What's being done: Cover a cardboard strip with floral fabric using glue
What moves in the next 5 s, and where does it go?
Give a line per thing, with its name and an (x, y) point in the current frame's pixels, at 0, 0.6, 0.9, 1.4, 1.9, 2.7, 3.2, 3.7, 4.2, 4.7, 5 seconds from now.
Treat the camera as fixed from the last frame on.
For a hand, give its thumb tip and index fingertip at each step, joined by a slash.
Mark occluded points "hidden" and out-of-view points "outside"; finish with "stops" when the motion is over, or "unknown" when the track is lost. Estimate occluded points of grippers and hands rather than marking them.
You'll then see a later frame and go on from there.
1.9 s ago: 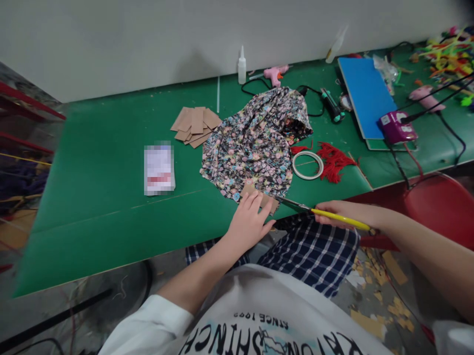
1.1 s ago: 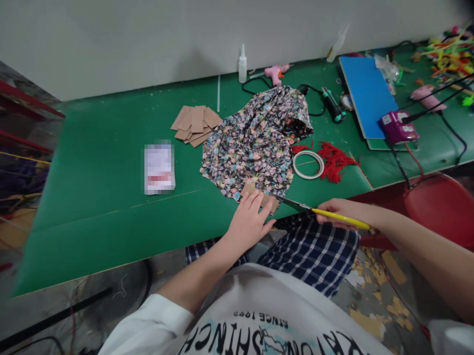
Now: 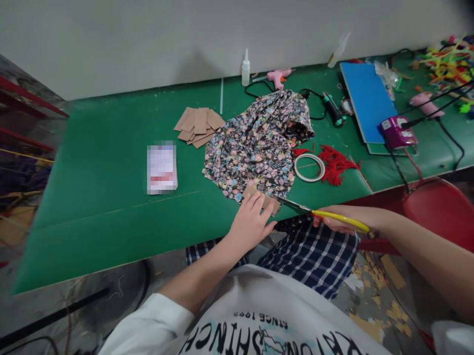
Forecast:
large yellow and red scissors: (315, 213) (312, 211) (313, 214) (312, 213) (312, 213) (311, 212) (310, 212) (311, 209) (320, 210) (309, 205) (308, 207)
right hand: (320, 221)/(319, 227) (314, 217)/(317, 225) (312, 225)/(322, 226) (310, 221)/(318, 227) (317, 219)/(317, 227) (309, 221)/(320, 226) (310, 219)/(321, 226) (315, 213)/(318, 225) (322, 215)/(329, 228) (311, 208)/(318, 222) (307, 213)/(317, 222)

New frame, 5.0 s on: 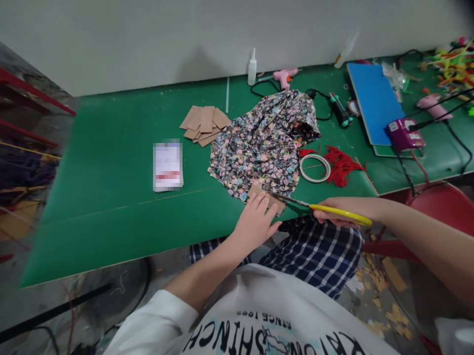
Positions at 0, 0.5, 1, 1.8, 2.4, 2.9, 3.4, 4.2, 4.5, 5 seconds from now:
right hand: (313, 213)/(322, 223) (308, 218)/(318, 223) (306, 218)/(319, 226) (315, 211)/(320, 226) (308, 214)/(319, 222) (302, 219)/(316, 221) (301, 215)/(317, 224) (310, 214)/(316, 223) (307, 211)/(314, 220) (302, 216)/(314, 219)

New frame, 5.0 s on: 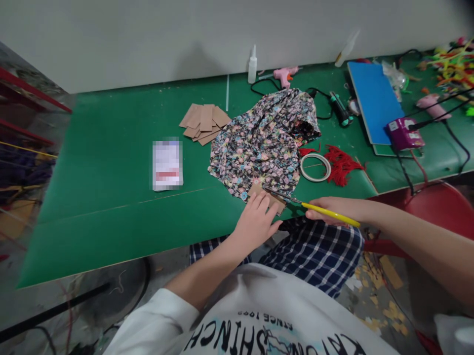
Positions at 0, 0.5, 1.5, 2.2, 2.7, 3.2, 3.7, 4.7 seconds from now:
right hand: (303, 215)/(315, 218) (302, 218)/(312, 217) (301, 212)/(313, 219) (303, 210)/(316, 216) (298, 211)/(310, 213) (295, 214)/(310, 214) (296, 212)/(309, 214) (312, 210)/(323, 217)

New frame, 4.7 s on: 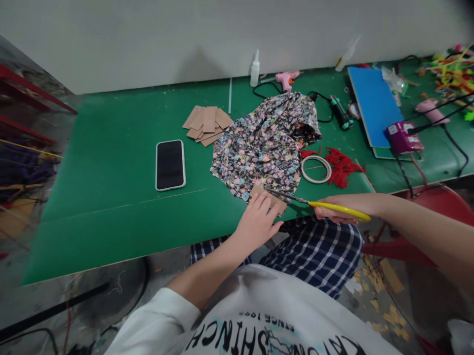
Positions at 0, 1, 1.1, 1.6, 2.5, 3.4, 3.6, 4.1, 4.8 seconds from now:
large yellow and red scissors: (313, 203) (306, 200) (303, 199) (309, 199) (302, 199) (298, 199) (297, 201) (294, 204) (301, 204)
right hand: (313, 211)/(324, 218) (304, 210)/(316, 214) (299, 209)/(312, 212) (306, 207)/(323, 211) (299, 208)/(314, 211) (293, 209)/(305, 214) (291, 208)/(303, 215) (290, 220)/(303, 212) (300, 218)/(308, 213)

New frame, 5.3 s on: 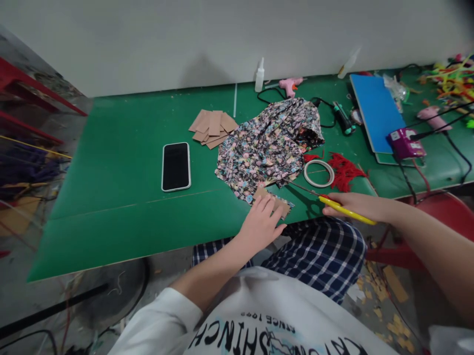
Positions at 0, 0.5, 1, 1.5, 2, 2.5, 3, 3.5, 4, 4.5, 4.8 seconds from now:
large yellow and red scissors: (324, 200) (312, 208) (304, 207) (300, 207) (298, 207) (298, 208) (300, 207) (298, 204) (306, 200) (304, 200) (300, 200)
right hand: (323, 213)/(328, 210) (314, 223)/(317, 215) (303, 220)/(314, 216) (297, 214)/(308, 216) (295, 215)/(307, 219) (296, 216)/(306, 219) (299, 221)/(307, 218) (296, 217)/(303, 217) (305, 206)/(317, 212) (303, 209)/(315, 212) (298, 206)/(310, 211)

